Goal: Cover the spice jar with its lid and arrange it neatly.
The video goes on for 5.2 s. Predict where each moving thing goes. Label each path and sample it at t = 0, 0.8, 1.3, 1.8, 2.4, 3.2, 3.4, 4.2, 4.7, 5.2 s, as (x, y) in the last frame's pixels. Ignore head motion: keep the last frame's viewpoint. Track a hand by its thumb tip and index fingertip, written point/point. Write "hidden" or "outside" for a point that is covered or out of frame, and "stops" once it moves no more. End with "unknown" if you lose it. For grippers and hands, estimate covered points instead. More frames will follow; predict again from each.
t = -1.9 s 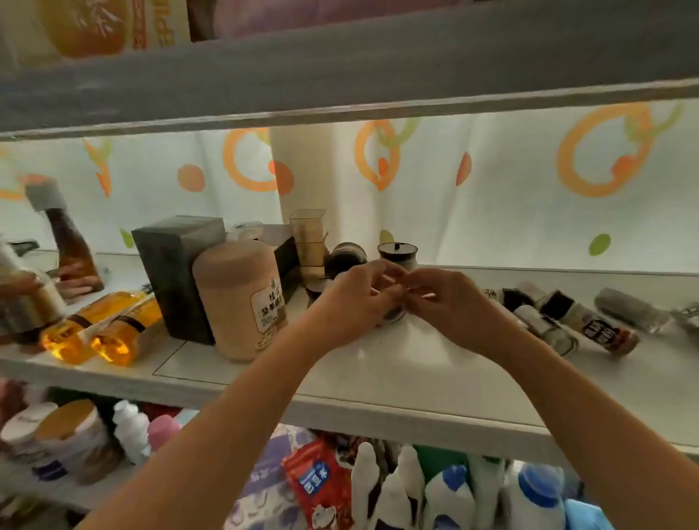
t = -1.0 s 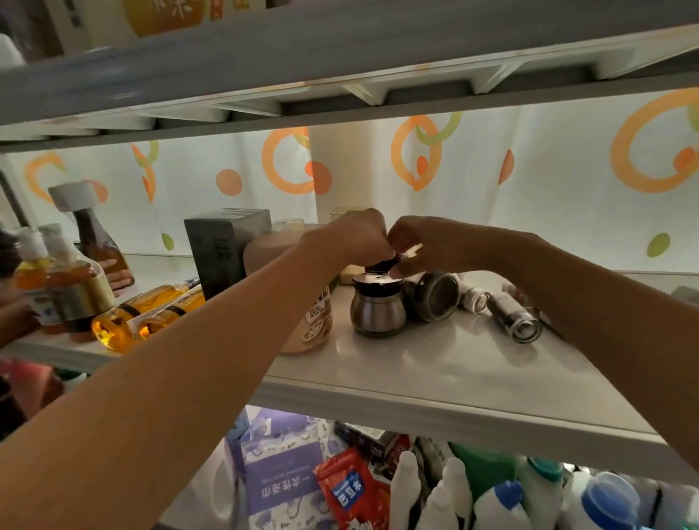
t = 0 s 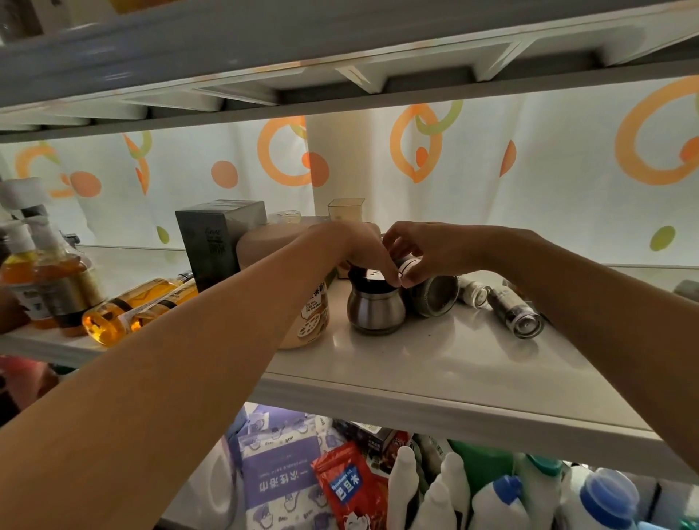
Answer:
left hand: (403, 285)/(387, 265) (380, 293)/(352, 230) (376, 339)/(344, 285) (373, 338)/(344, 281) (356, 342)/(339, 278) (343, 347)/(339, 294) (340, 352)/(336, 301) (343, 348)/(338, 297) (394, 240)/(409, 216) (398, 246)/(396, 255)
right hand: (403, 286)/(380, 247) (390, 297)/(362, 247) (386, 296)/(354, 252) (373, 292)/(347, 252) (353, 291)/(347, 246) (366, 292)/(349, 239) (362, 293)/(350, 241) (357, 293)/(351, 244) (425, 248)/(430, 222) (421, 296)/(429, 258)

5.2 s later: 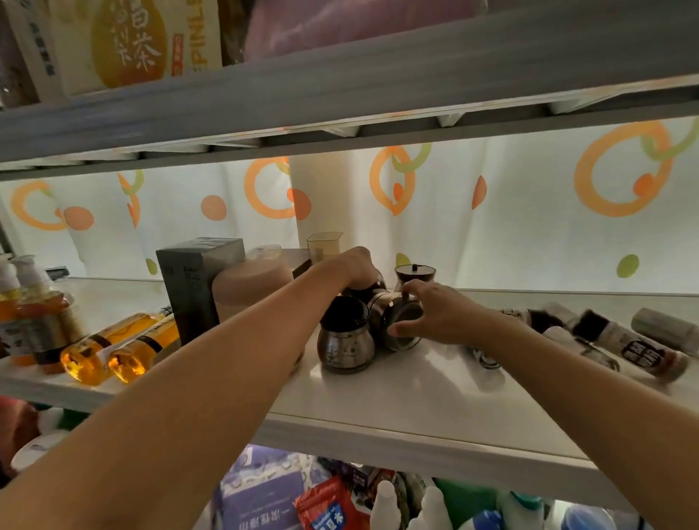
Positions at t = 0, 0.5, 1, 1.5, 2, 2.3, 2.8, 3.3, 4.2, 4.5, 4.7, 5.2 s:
steel spice jar with silver lid: (394, 320) (395, 319) (406, 320) (415, 347) (418, 344) (418, 346) (415, 347) (415, 343) (410, 343) stops
left hand: (369, 280)/(369, 288) (375, 285)/(376, 288) (396, 278)/(406, 278) (426, 315)/(447, 313) (427, 303)/(404, 289) (427, 328)/(405, 299) (402, 329)/(407, 316) (375, 289)/(395, 275) (346, 339)/(375, 286) (346, 341)/(376, 289) (347, 341)/(376, 290) (345, 312)/(397, 298)
right hand: (389, 329)/(399, 291) (378, 323)/(395, 291) (395, 344)/(417, 298) (401, 367)/(440, 290) (430, 322)/(410, 281) (435, 335)/(396, 306) (405, 338)/(396, 296) (394, 312)/(406, 267) (403, 333)/(399, 277) (402, 336)/(398, 279) (397, 337)/(398, 280) (388, 335)/(405, 279)

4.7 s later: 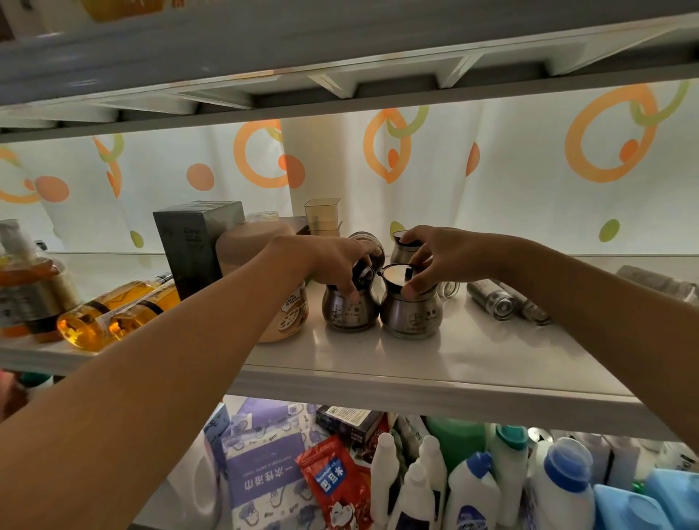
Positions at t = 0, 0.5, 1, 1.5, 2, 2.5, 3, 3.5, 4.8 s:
steel spice jar with silver lid: (368, 249) (368, 249) (368, 249) (368, 249) (368, 249) (362, 248) (364, 245) (365, 245) (381, 259)
left hand: (352, 299)/(378, 252) (353, 269)/(401, 256) (377, 269)/(418, 270) (369, 159)/(397, 139) (351, 216)/(345, 221) (350, 231)/(340, 246) (358, 233)/(344, 255) (359, 250)/(342, 260) (349, 208)/(346, 222)
right hand: (402, 292)/(400, 241) (393, 291)/(407, 240) (394, 290)/(410, 239) (410, 171)/(420, 155) (373, 182)/(383, 204) (354, 204)/(367, 224) (362, 206)/(372, 225) (378, 207)/(381, 234) (371, 199)/(390, 223)

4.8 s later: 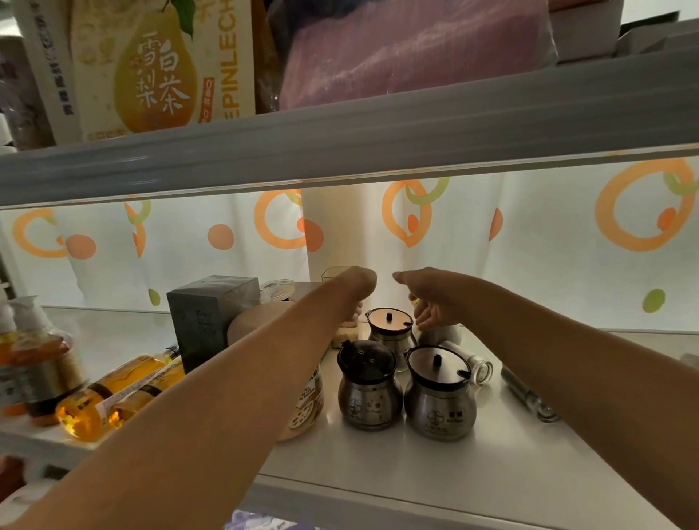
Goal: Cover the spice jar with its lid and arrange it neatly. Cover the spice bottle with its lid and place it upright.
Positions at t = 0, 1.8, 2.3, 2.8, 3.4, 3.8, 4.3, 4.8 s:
right hand: (392, 274)/(412, 296) (447, 258)/(448, 285) (445, 262)/(444, 293) (460, 266)/(460, 295) (469, 265)/(466, 294) (479, 258)/(471, 285) (624, 256)/(585, 280) (686, 370)/(681, 350)

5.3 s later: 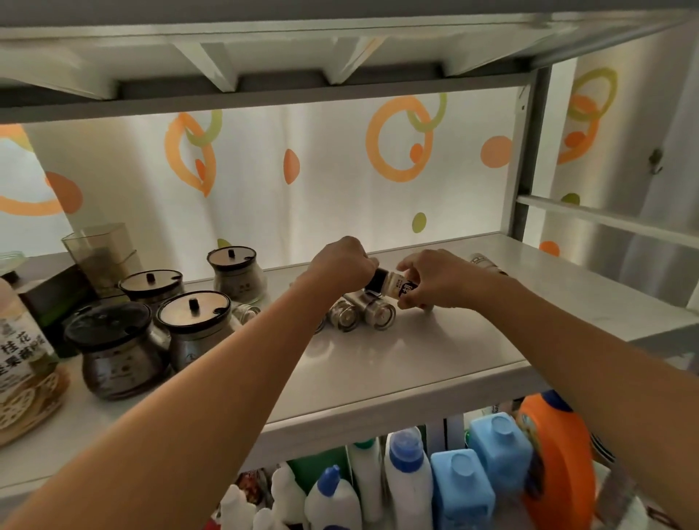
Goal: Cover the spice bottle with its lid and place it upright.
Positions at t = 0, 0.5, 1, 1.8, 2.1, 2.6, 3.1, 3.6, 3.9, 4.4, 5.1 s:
black-capped pepper bottle: (395, 285) (420, 262) (451, 266) (449, 274) (449, 273) (443, 282) stops
steel and glass spice shaker: (372, 308) (372, 308) (372, 308) (372, 308) (372, 308) (372, 308) (367, 302) (367, 301) (366, 301) (369, 293) (386, 276)
left hand: (376, 259)/(366, 270) (418, 239)/(384, 223) (466, 266)/(446, 249) (478, 290)/(458, 274) (480, 292)/(457, 275) (336, 305)/(352, 249) (316, 329)/(330, 279) (332, 337)/(342, 293) (318, 307)/(334, 261) (336, 274)/(336, 254) (396, 262)/(382, 242)
right hand: (396, 305)/(395, 268) (419, 276)/(419, 251) (450, 279)/(458, 252) (453, 287)/(447, 267) (454, 282)/(449, 268) (436, 271)/(441, 238) (364, 314)/(370, 281) (362, 312)/(371, 283) (364, 311)/(373, 290) (375, 305)/(380, 286) (375, 298)/(387, 273)

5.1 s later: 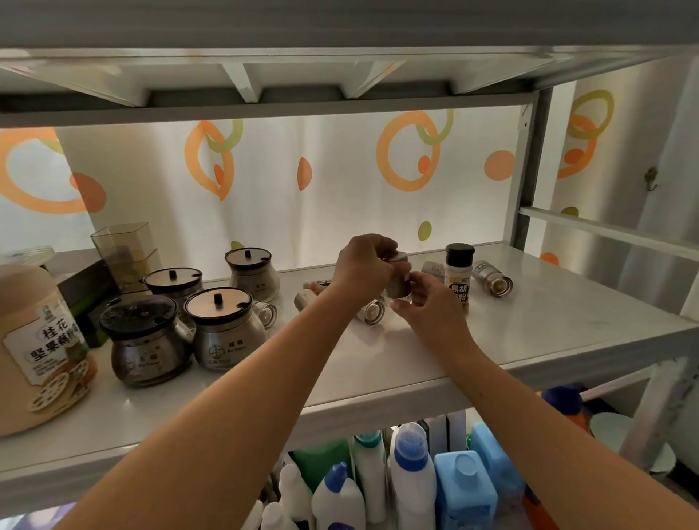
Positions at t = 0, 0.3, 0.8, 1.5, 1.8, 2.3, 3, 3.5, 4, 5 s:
steel and glass spice shaker: (398, 278) (406, 298) (407, 299) (421, 297) (423, 296) (420, 297) (414, 299) stops
steel and glass spice shaker: (369, 309) (369, 309) (369, 309) (369, 309) (369, 309) (369, 309) (345, 303) (359, 294) (364, 307) (381, 302)
left hand: (409, 264)/(394, 246) (423, 284)/(403, 256) (405, 331)/(398, 299) (416, 332)/(422, 304) (411, 333)/(415, 304) (343, 322)/(349, 278) (353, 337)/(366, 304) (345, 333)/(334, 284) (351, 331)/(351, 297) (351, 342)/(363, 300)
right hand: (388, 298)/(398, 275) (422, 303)/(416, 269) (399, 284)/(392, 259) (410, 284)/(404, 271) (413, 282)/(406, 270) (367, 263)/(355, 257) (346, 292)/(354, 298) (351, 314)/(358, 278) (354, 277)/(360, 245) (377, 286)/(380, 277)

